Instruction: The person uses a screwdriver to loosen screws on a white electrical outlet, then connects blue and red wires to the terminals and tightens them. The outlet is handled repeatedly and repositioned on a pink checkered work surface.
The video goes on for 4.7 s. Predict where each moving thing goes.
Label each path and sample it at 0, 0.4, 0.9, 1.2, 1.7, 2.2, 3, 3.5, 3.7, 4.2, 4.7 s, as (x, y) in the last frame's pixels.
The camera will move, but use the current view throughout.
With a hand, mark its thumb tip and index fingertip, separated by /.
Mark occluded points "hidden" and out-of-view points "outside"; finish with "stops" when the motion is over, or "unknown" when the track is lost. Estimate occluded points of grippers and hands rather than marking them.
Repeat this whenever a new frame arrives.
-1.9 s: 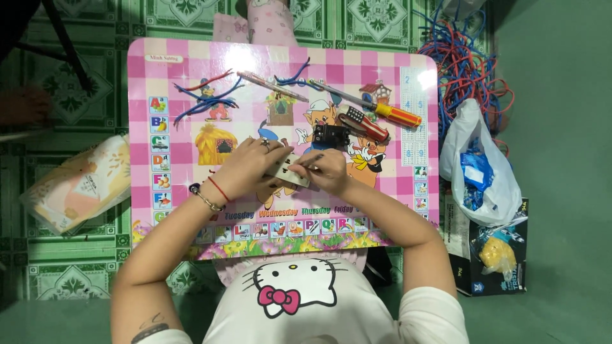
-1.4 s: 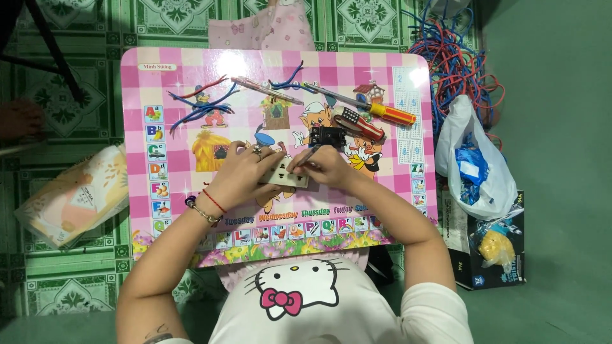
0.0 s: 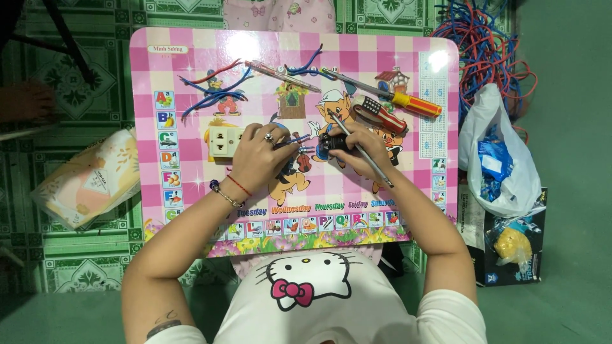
black circuit breaker: (337, 143) (332, 146) (330, 146) (329, 147) (328, 145) (325, 148) (328, 153) (328, 155) (326, 156) (324, 155) (315, 153)
slim gray tester screwdriver: (363, 152) (356, 156) (352, 158) (349, 162) (351, 163) (341, 165) (344, 167) (345, 166) (340, 168) (339, 153) (334, 154)
left hand: (297, 149)/(295, 146) (295, 149)/(295, 146) (297, 150)/(296, 147) (295, 150)/(295, 148) (296, 153)/(295, 150) (299, 155)/(296, 153) (293, 152)/(300, 145) (293, 151)/(300, 150) (292, 148)/(298, 150) (301, 161)/(297, 158) (309, 165)/(304, 144)
right hand: (332, 149)/(350, 149) (329, 153)/(346, 157) (326, 153)/(341, 158) (323, 155)/(334, 161) (324, 153)/(335, 160) (317, 157)/(325, 164) (321, 159)/(330, 166) (321, 162)/(332, 168) (318, 164)/(327, 169) (323, 155)/(326, 149) (318, 150)/(319, 138)

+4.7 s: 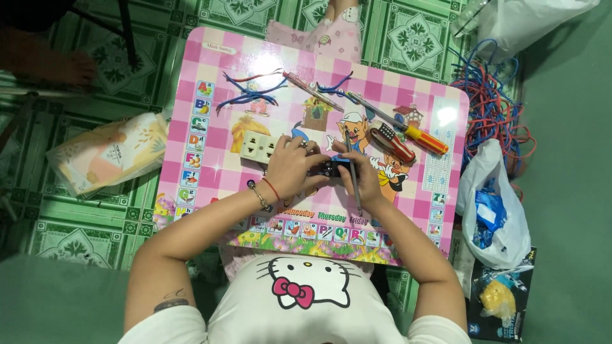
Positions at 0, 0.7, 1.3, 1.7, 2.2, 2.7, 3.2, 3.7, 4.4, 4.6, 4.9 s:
slim gray tester screwdriver: (353, 172) (380, 176) (381, 159) (358, 151) (352, 156) (355, 157) hidden hidden hidden hidden hidden
left hand: (326, 179)/(325, 159) (329, 178)/(324, 159) (332, 177)/(330, 155) (331, 178)/(331, 157) (330, 178)/(330, 159) (360, 163)/(366, 153) (357, 164)/(374, 160) (355, 161)/(383, 152) (349, 154)/(372, 155) (355, 155)/(372, 154) (349, 151)/(374, 148)
right hand: (338, 166)/(341, 155) (353, 170)/(342, 163) (354, 161)/(349, 161) (339, 156)/(336, 157) (330, 161)/(337, 163) (335, 160)/(334, 158) (334, 162)/(328, 150) (336, 164)/(328, 169) (333, 162)/(332, 157) (339, 164)/(330, 164) (337, 165)/(332, 156)

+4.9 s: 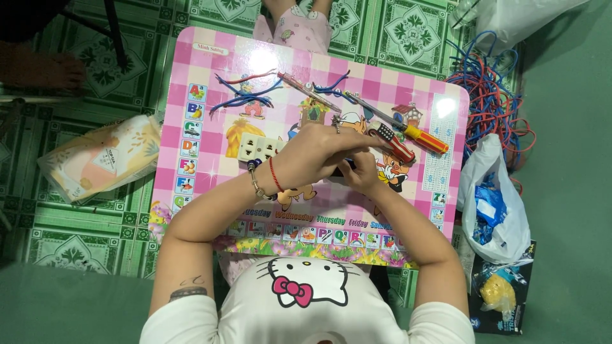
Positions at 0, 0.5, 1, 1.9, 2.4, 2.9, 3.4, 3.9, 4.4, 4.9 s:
left hand: (354, 148)/(379, 144) (352, 158)/(384, 160) (352, 162)/(380, 163) (353, 167)/(364, 164) (358, 167)/(364, 159) (356, 165)/(367, 162) (355, 161)/(366, 160) (352, 163)/(376, 154) (349, 171)/(359, 158) (306, 171)/(305, 166)
right hand: (340, 162)/(334, 153) (345, 165)/(337, 159) (344, 163)/(342, 162) (345, 172)/(332, 153) (343, 172)/(332, 155) (355, 185)/(347, 171) (358, 196)/(352, 184) (336, 177)/(333, 166) (329, 175)/(329, 165) (320, 172)/(331, 171)

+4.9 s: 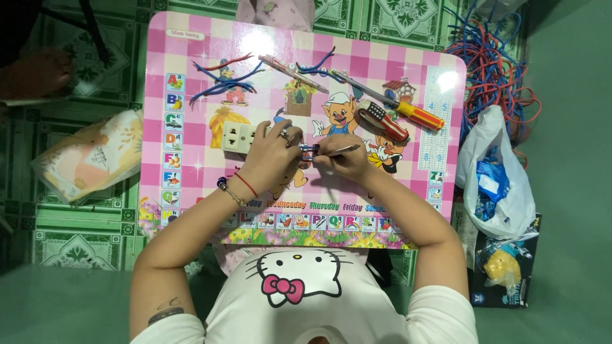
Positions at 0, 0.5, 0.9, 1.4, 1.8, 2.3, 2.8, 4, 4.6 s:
slim gray tester screwdriver: (342, 150) (343, 148) (341, 150) (344, 150) (338, 148) (336, 146) (339, 149) (372, 126) (376, 129)
right hand: (312, 158)/(324, 156) (319, 159)/(324, 153) (320, 161)/(324, 150) (327, 156)/(321, 150) (324, 157)/(322, 150) (323, 151)/(321, 150) (320, 155)/(322, 152) (353, 140)/(343, 140) (352, 143)/(345, 143)

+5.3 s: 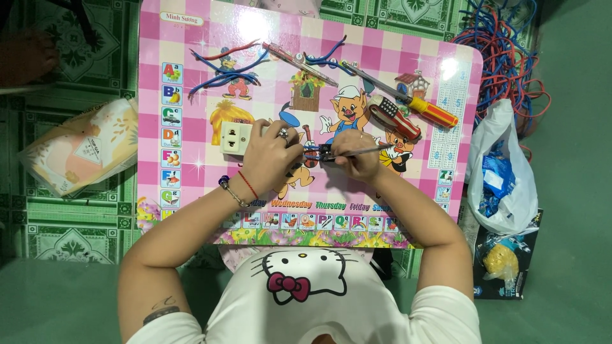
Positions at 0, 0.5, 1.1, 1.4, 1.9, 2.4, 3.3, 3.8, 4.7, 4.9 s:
slim gray tester screwdriver: (361, 151) (349, 153) hidden hidden hidden hidden hidden hidden (346, 138) (343, 138)
left hand: (305, 156)/(298, 152) (326, 174)/(325, 137) (340, 159)/(362, 161) (335, 164)/(349, 163) (346, 153)/(367, 139) (346, 167)/(352, 152) (348, 176)/(358, 161) (343, 167)/(351, 152) (342, 151)/(343, 142) (345, 146)/(343, 137)
right hand: (334, 162)/(335, 155) (329, 158)/(329, 155) (315, 158)/(315, 147) (318, 163)/(317, 154) (322, 159)/(330, 158) (321, 170)/(329, 156) (315, 175)/(323, 158) (317, 165)/(320, 156) (356, 142)/(335, 129) (356, 141)/(333, 133)

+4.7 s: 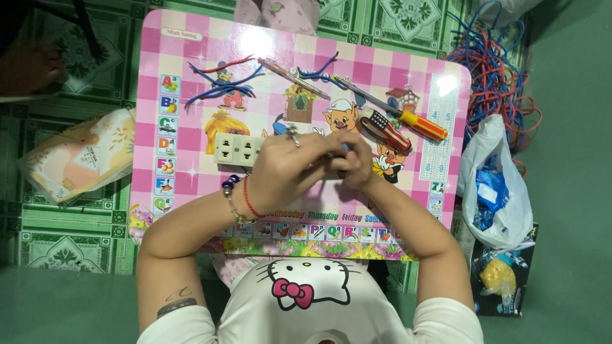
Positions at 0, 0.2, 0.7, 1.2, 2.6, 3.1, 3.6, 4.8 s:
white electrical outlet block: (249, 152) (249, 152) (249, 152) (249, 152) (249, 152) (249, 152) (249, 152) (285, 165)
black circuit breaker: (335, 166) (336, 170) hidden hidden hidden (332, 162) hidden (346, 141)
slim gray tester screwdriver: (344, 148) (342, 148) (338, 150) (339, 156) (345, 165) (323, 144) (197, 139) (275, 144)
left hand: (341, 159)/(342, 151) (344, 154)/(341, 146) (336, 152)/(339, 146) (337, 156)/(341, 144) (339, 163)/(344, 155) (334, 145)/(339, 137) (236, 119)/(231, 119) (284, 147)/(291, 133)
right hand: (354, 153)/(334, 141) (354, 152)/(333, 144) (330, 166)/(323, 148) (316, 167)/(319, 164) (317, 177)/(323, 165) (310, 169)/(322, 160) (326, 130)/(324, 126) (301, 176)/(298, 155)

